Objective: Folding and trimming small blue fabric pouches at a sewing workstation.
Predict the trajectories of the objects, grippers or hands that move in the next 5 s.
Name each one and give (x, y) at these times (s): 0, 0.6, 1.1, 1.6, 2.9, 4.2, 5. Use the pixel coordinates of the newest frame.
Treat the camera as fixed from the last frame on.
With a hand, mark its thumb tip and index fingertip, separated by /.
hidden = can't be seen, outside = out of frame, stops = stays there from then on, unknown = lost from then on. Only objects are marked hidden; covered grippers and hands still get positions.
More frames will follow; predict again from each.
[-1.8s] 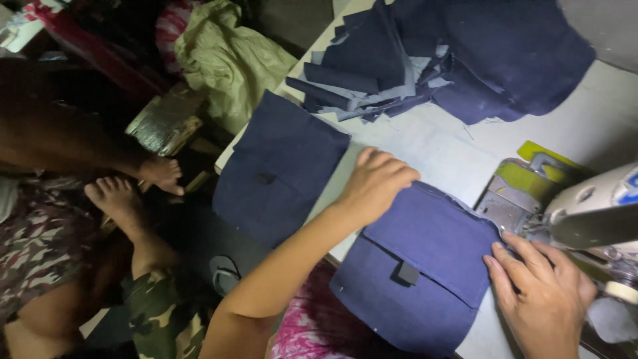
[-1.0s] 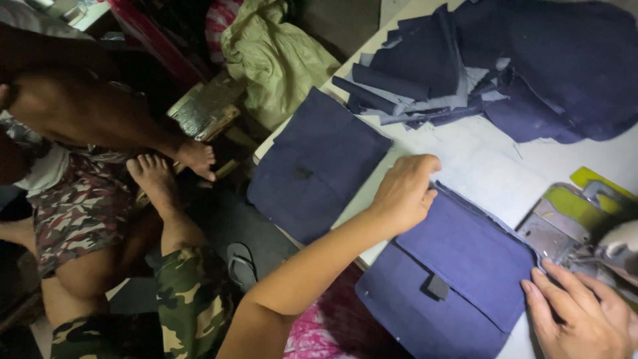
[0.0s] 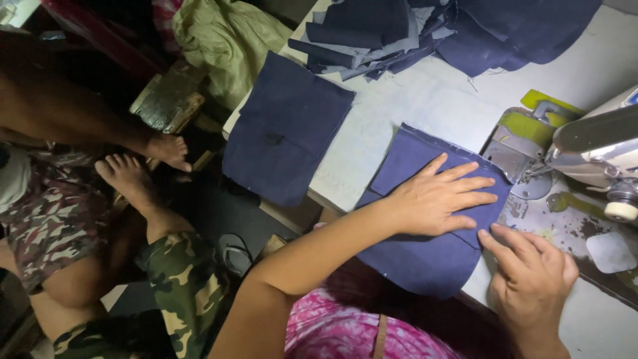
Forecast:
blue fabric flap with black tab: (444, 182) (442, 189) (437, 175) (434, 170) (437, 169) (433, 166) (435, 163)
left hand: (476, 225)/(495, 197) (395, 152)/(429, 154) (400, 217)/(418, 205) (398, 199)/(406, 197) (377, 192)/(413, 194) (394, 191)/(402, 199) (401, 213)/(411, 213)
right hand: (506, 262)/(483, 235) (504, 264)/(483, 235) (412, 240)/(419, 207) (437, 200)/(431, 197) (473, 243)/(454, 215) (436, 214)/(433, 202) (440, 199)/(438, 198)

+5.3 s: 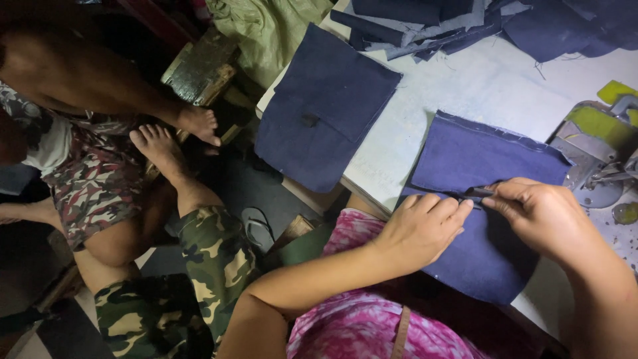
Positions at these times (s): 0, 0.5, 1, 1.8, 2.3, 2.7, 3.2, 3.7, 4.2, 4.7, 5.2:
large blue fabric pouch panel: (480, 239) (480, 239) (480, 239) (480, 239) (466, 165) (453, 162) stops
blue fabric flap with black tab: (490, 163) (489, 164) (492, 162) (501, 149) (532, 265) (547, 274) (546, 263) (550, 269) (549, 267) (559, 273) (553, 288)
small dark velcro patch: (473, 203) (473, 207) (467, 207) (531, 232) (567, 246) (574, 241) (575, 245) (576, 249) (570, 239) (574, 248) (574, 248)
left hand: (461, 226)/(469, 202) (455, 225)/(461, 214) (454, 220)/(447, 225) (457, 244)/(462, 241) (423, 155)/(451, 146) (541, 260)/(548, 237) (531, 241)/(563, 221) (532, 240)/(564, 223) (529, 238)/(551, 227) (536, 214)/(549, 209) (561, 248)/(556, 239)
right hand: (488, 205)/(483, 199) (477, 218)/(474, 197) (480, 220)/(477, 195) (522, 184)/(527, 175) (594, 260)/(598, 251) (570, 254)/(586, 238) (576, 288)/(551, 268) (592, 253)/(595, 244) (581, 242)/(583, 237) outside (611, 280)/(610, 260)

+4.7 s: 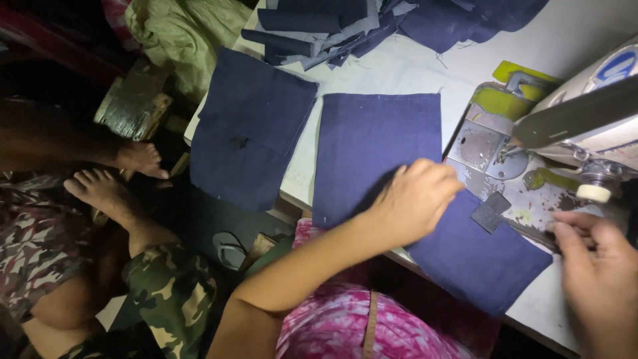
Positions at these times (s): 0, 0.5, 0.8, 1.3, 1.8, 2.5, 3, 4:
large blue fabric pouch panel: (375, 155) (375, 155) (375, 155) (375, 155) (388, 178) (397, 242) stops
blue fabric flap with black tab: (477, 249) (475, 264) (471, 265) (476, 268) (488, 237) (400, 183) (404, 171) (406, 165)
small dark velcro patch: (485, 217) (485, 217) (485, 225) (492, 235) hidden hidden hidden hidden
left hand: (449, 198)/(459, 190) (474, 226)/(468, 218) (471, 222)/(466, 223) (480, 242)/(476, 214) (375, 188)/(387, 160) (342, 169)/(361, 164) (354, 153)/(362, 140) (363, 146)/(350, 99)
right hand: (558, 225)/(557, 215) (520, 246)/(517, 228) (501, 240)/(499, 230) (518, 245)/(530, 223) (505, 272)/(506, 262) (453, 218)/(473, 187) (457, 197)/(463, 191) (462, 176)/(490, 147)

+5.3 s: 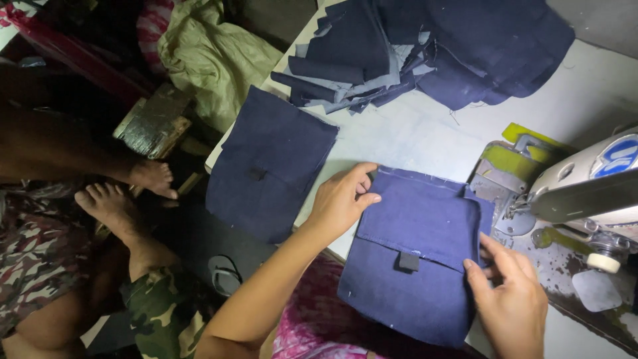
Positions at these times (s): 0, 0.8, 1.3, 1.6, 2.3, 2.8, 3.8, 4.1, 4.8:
blue fabric flap with black tab: (423, 217) (428, 214) (433, 222) (434, 224) (426, 228) (425, 219) (425, 212) stops
left hand: (377, 197)/(376, 169) (380, 198)/(375, 165) (373, 195)/(392, 167) (421, 243)/(444, 239) (378, 241)/(417, 235) (376, 236)/(406, 221) (404, 275)/(410, 255) (410, 284)/(415, 253) (406, 286)/(414, 254)
right hand: (470, 266)/(481, 237) (477, 253)/(487, 229) (477, 259)/(490, 235) (475, 255)/(487, 230) (461, 279)/(445, 254) (425, 249)/(428, 245) (425, 237)/(428, 237) (425, 236)/(428, 236) (425, 259)/(423, 242)

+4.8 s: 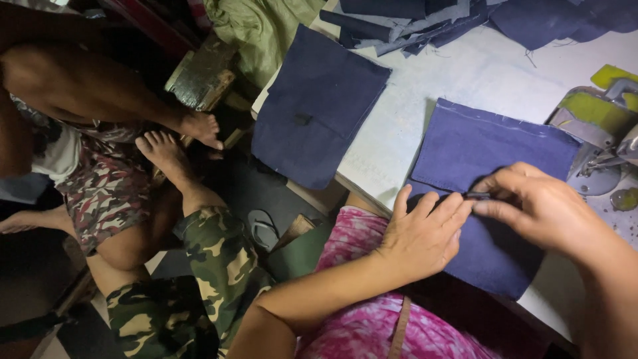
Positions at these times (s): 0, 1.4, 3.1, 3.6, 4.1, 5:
large blue fabric pouch panel: (485, 234) (482, 215) (512, 227) (525, 236) (521, 235) (609, 152)
blue fabric flap with black tab: (493, 153) outside stops
small dark velcro patch: (473, 200) (472, 197) (490, 216) (499, 228) (503, 228) (573, 159)
left hand: (457, 232)/(470, 200) (455, 239)/(470, 206) (467, 256)/(487, 223) (471, 265)/(495, 233) (476, 267)/(499, 233) (548, 205)/(572, 171)
right hand: (479, 210)/(478, 193) outside unknown

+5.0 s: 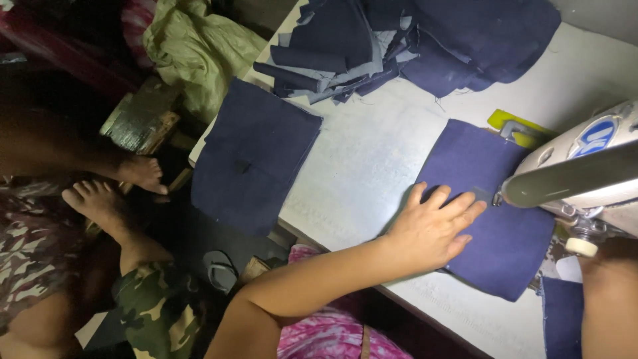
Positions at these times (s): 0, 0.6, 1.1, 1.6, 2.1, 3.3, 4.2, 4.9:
large blue fabric pouch panel: (483, 211) (477, 227) (478, 247) (508, 284) (508, 284) (490, 229) (483, 211) (483, 209)
small dark velcro patch: (480, 195) (480, 201) (480, 207) (482, 209) hidden hidden hidden (485, 192)
left hand: (467, 238)/(482, 206) (469, 241)/(480, 209) (470, 250)/(482, 211) (465, 230)/(482, 209) (575, 234)/(563, 226) (482, 219)/(481, 215) (479, 201)/(485, 198) (458, 168)/(485, 160)

